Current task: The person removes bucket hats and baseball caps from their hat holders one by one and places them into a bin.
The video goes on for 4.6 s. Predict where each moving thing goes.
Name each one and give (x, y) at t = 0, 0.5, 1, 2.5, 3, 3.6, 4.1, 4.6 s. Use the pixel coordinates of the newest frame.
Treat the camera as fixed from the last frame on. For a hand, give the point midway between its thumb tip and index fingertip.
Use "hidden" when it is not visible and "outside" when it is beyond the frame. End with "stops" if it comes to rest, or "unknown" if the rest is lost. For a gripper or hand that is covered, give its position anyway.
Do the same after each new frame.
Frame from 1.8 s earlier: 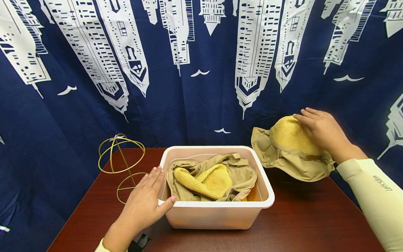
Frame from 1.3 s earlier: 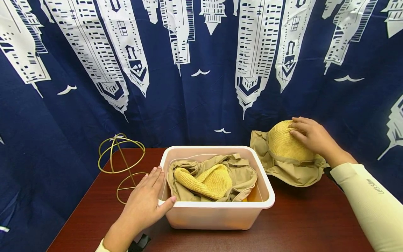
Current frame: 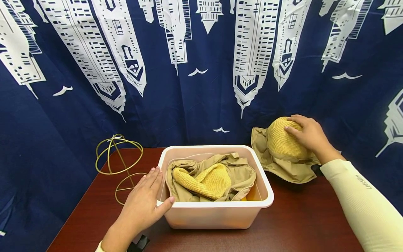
yellow woven bucket hat with khaki brim: (286, 147) (285, 146) (286, 144) (283, 146) (284, 145) (285, 141) (286, 135) (286, 132)
right hand: (291, 123) (293, 122) (295, 118) (290, 122) (291, 119) (295, 112) (300, 103) (303, 98)

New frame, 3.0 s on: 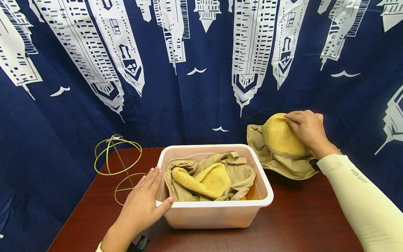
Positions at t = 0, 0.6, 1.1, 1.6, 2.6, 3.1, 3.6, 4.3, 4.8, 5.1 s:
yellow woven bucket hat with khaki brim: (283, 143) (284, 140) (285, 134) (285, 131) (280, 127) (273, 122) (255, 125) (224, 135) (209, 154) (206, 162)
right hand: (290, 118) (294, 110) (299, 101) (303, 96) (293, 95) (288, 88) (267, 89) (237, 99) (219, 119) (213, 130)

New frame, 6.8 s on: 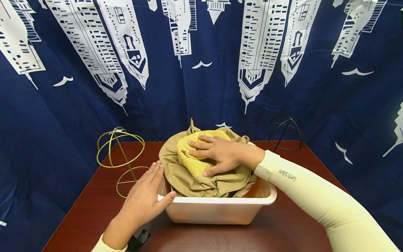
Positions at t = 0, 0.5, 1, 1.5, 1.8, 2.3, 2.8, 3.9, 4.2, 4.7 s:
yellow woven bucket hat with khaki brim: (206, 162) (205, 161) (205, 162) (207, 162) (207, 162) (207, 163) (207, 168) (210, 175) stops
right hand: (200, 163) (200, 170) (200, 171) (204, 151) (198, 130) (196, 162) (198, 172) (199, 176) (198, 165) (193, 175)

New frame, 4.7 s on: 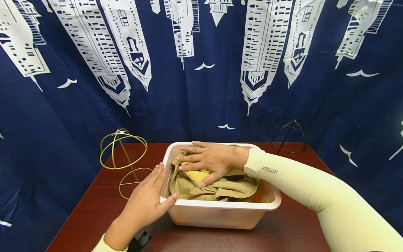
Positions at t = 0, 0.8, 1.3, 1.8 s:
right hand: (195, 177) (193, 178) (210, 167) (222, 180)

